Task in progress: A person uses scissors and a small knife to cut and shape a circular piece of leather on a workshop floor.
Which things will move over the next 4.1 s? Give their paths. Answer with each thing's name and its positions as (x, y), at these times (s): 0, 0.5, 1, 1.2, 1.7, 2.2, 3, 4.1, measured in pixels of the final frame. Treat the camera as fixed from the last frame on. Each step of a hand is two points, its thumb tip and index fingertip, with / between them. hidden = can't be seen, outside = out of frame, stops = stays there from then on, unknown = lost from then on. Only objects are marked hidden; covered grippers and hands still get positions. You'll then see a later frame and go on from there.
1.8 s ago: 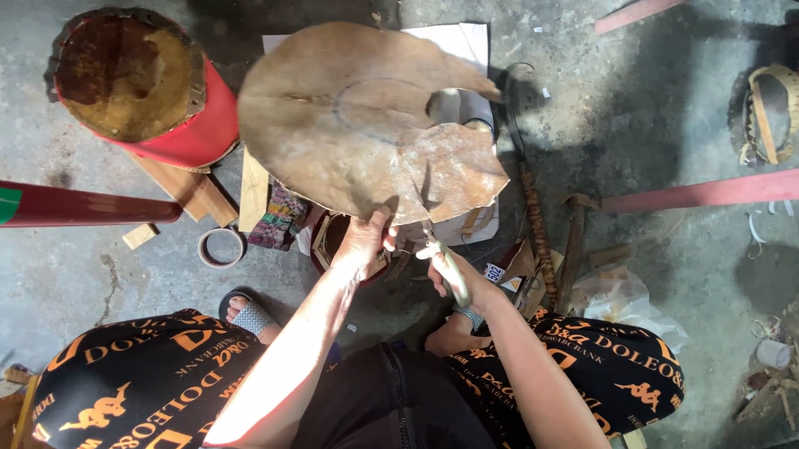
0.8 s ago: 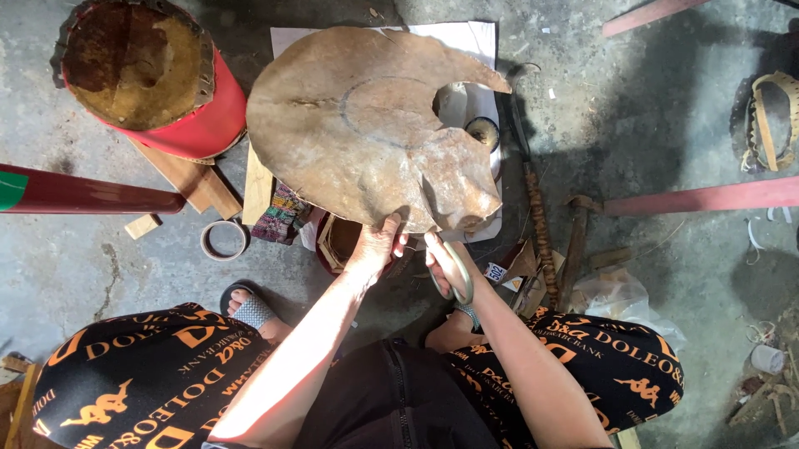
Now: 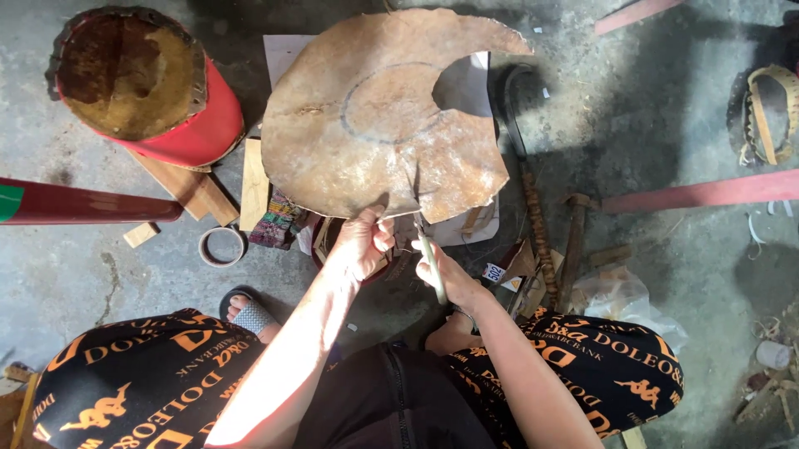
large round leather sheet: (368, 112) (359, 125) (369, 119) (364, 126) (358, 130) (368, 135) stops
large metal scissors: (427, 249) (442, 256) (438, 258) (441, 254) stops
small leather piece: (459, 165) (466, 179) (472, 169) (467, 180) (462, 189) (475, 184) (469, 194) (470, 191)
left hand: (384, 204)/(388, 198) (401, 213)/(405, 206) (393, 210)/(398, 203) (397, 213)/(402, 204) (404, 223)/(407, 218) (407, 226)/(412, 226) stops
right hand: (415, 266)/(410, 252) (446, 252)/(421, 276) (454, 282)/(425, 268) (451, 271)/(423, 262) (457, 246)/(426, 269) (432, 242)/(430, 273) (426, 259)/(432, 283) (429, 245)/(426, 269)

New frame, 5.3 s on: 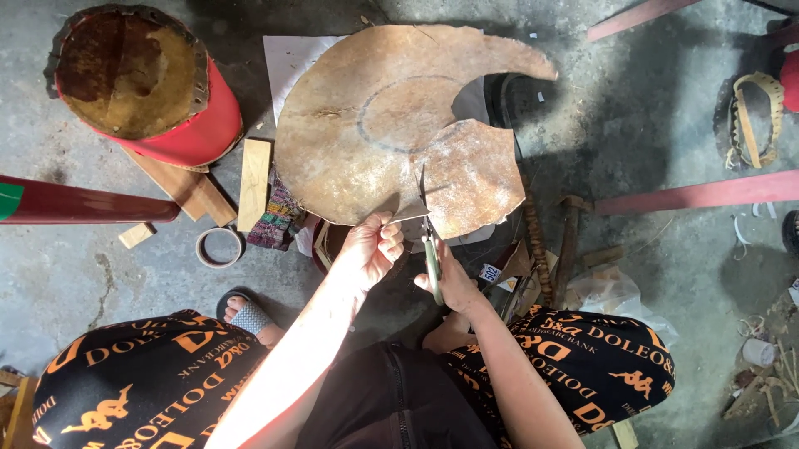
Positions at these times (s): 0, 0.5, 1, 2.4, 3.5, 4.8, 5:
large round leather sheet: (381, 125) (366, 134) (362, 135) (368, 137) (376, 139) (378, 142) (382, 137)
large metal scissors: (429, 242) (439, 258) (440, 254) (448, 262) (457, 258) (451, 264) (458, 258)
small leather piece: (473, 176) (472, 180) (474, 184) (482, 188) (488, 191) stops
left hand: (390, 216)/(384, 220) (405, 223)/(410, 220) (406, 224)/(411, 215) (415, 232)/(419, 223) (419, 235)/(424, 222) (423, 239)/(426, 231) (419, 235)/(424, 231)
right hand: (417, 276)/(437, 237) (448, 254)/(424, 289) (426, 262)/(426, 265) (441, 248)/(430, 280) (443, 252)/(441, 266) (428, 239)/(423, 253) (430, 236)/(425, 243)

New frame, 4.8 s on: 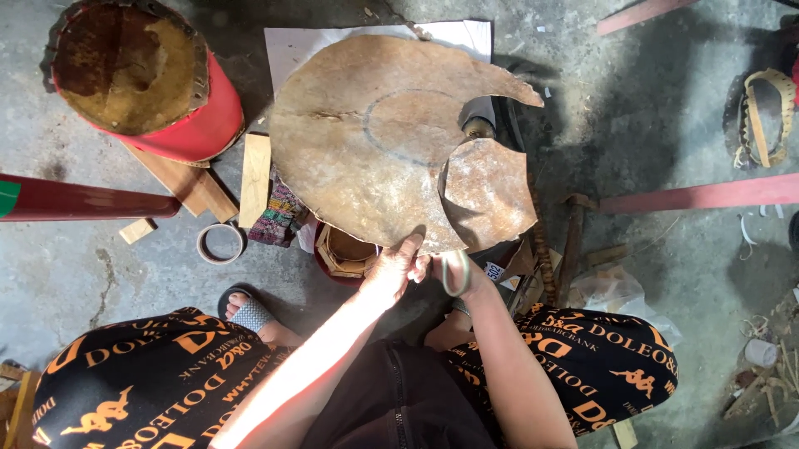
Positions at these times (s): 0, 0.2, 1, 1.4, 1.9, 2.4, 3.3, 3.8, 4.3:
large round leather sheet: (381, 137) (385, 133) (383, 132) (384, 133) (389, 133) (392, 122) (388, 116) (354, 94) (391, 81)
large metal scissors: (453, 262) (460, 257) (439, 263) (440, 263) (435, 264) (497, 296) (538, 129) (436, 108) (457, 76)
small leather piece: (488, 191) (493, 188) (485, 193) (486, 188) (484, 199) (480, 178) (477, 137) (400, 124) (346, 60)
left hand: (425, 237)/(428, 229) (421, 233)/(426, 229) (418, 228)/(422, 223) (416, 231)/(421, 226) (418, 229)/(421, 233) (404, 217)/(409, 213) (445, 272)/(427, 293) (378, 183)/(356, 165) (297, 71)/(303, 74)
right hand: (430, 237)/(425, 250) (433, 234)/(427, 241) (425, 247)/(419, 272) (430, 241)/(420, 249) (420, 249)/(408, 253) (480, 285)/(470, 290) (495, 136)/(509, 135) (391, 136)/(413, 120) (454, 107)/(458, 84)

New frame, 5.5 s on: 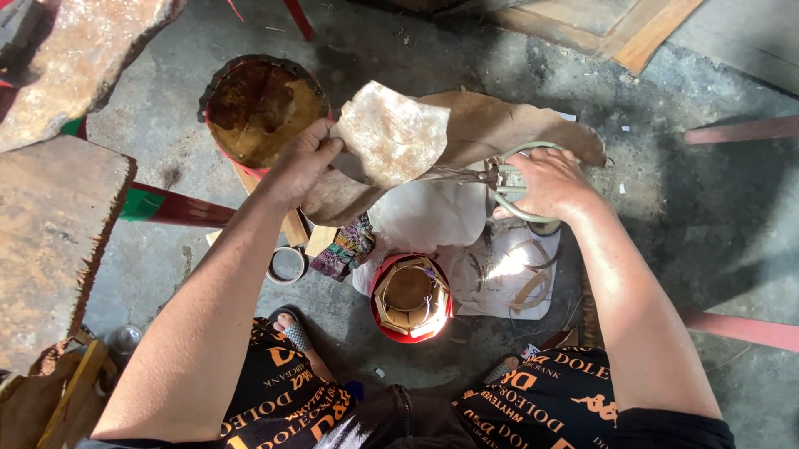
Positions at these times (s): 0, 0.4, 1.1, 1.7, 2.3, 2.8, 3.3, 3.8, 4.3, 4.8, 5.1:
large round leather sheet: (468, 137) (482, 116) (470, 205) (485, 241) (477, 231) (474, 227) (471, 227) (464, 232) (466, 235) stops
large metal scissors: (497, 178) (521, 173) (616, 212) (617, 252) (567, 233) (556, 236) (555, 231) (547, 225) (544, 228) (538, 230) (533, 230)
small leather piece: (392, 133) (418, 130) (494, 143) (496, 161) (498, 150) (496, 143) (500, 145) (504, 152) (507, 151) (508, 164) (510, 169)
left hand: (341, 139)/(350, 137) (369, 134)/(377, 136) (400, 126)/(408, 135) (426, 143)/(425, 146) (433, 132)/(437, 137) (428, 131)/(433, 134) (432, 128)/(440, 134) (432, 132)/(435, 145) (436, 132)/(443, 139) (439, 140)/(444, 146) (442, 144)/(447, 152)
right hand: (493, 218)/(505, 168) (510, 208)/(531, 159) (616, 256)/(643, 185) (615, 287)/(638, 232) (569, 262)/(586, 217) (553, 260)/(570, 231) (557, 255)/(574, 216) (538, 249)/(561, 212) (565, 246)/(575, 225) (521, 262)/(564, 221) (524, 250)/(560, 226)

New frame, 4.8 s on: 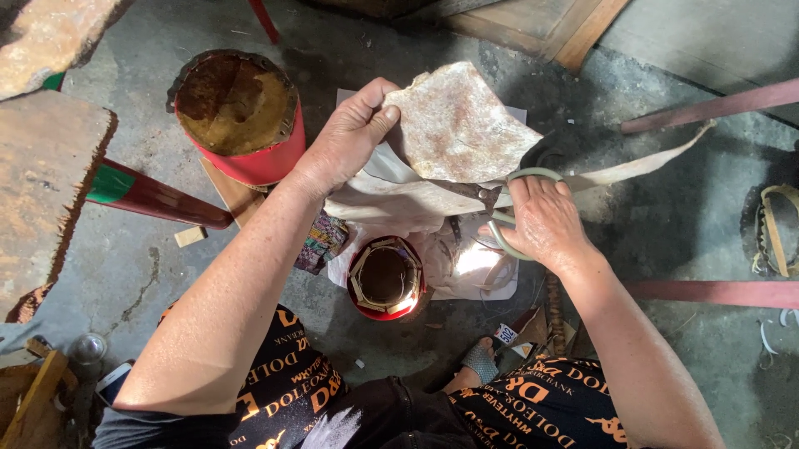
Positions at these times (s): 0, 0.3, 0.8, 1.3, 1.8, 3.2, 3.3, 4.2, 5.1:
large round leather sheet: (427, 200) (427, 201) (423, 203) (427, 204) (428, 204) (419, 203) (419, 204) (402, 215) (568, 80)
large metal scissors: (496, 202) (492, 203) (491, 208) (505, 206) (493, 207) (478, 201) (478, 203) (463, 214) (543, 237)
small leather piece: (459, 127) (462, 131) (458, 131) (467, 129) (465, 132) (445, 135) (443, 136) (408, 135) (500, 117)
left hand: (398, 108)/(403, 113) (401, 112)/(405, 118) (396, 115)/(402, 119) (401, 116)/(405, 122) (400, 121)/(408, 127) (415, 132)/(399, 135) (414, 132)/(398, 139) (372, 120)/(366, 122) (452, 127)/(436, 122)
right hand: (483, 233)/(517, 192) (486, 224)/(515, 198) (500, 201)/(515, 207) (493, 221)/(519, 192) (466, 234)/(512, 199) (453, 236)/(495, 197) (450, 230)/(499, 199) (474, 208)/(490, 216) (539, 259)/(525, 248)

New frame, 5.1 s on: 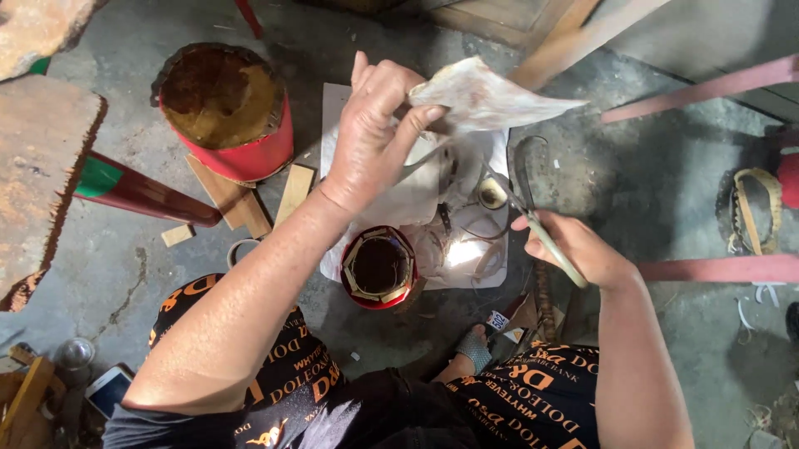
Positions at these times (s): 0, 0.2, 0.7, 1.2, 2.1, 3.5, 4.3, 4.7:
large round leather sheet: (549, 62) (578, 58) (475, 152) stops
large metal scissors: (531, 220) (541, 247) (461, 277) (454, 267) (451, 207) (454, 218) (443, 206) (441, 214)
small leather piece: (487, 97) (574, 131) (462, 195) (397, 183) (374, 172) (380, 192) stops
left hand: (441, 108)/(425, 104) (508, 124)/(520, 120) (456, 189)/(464, 167) (385, 157)/(348, 173) (356, 178)/(354, 169) (354, 187)/(355, 187) (363, 189)/(363, 189) (359, 193)/(359, 194)
right hand: (527, 241)/(514, 231) (550, 248)/(518, 256) (465, 277)/(445, 291) (451, 268)/(434, 276) (458, 211)/(443, 224) (470, 220)/(447, 239) (459, 202)/(425, 220) (433, 214)/(434, 230)

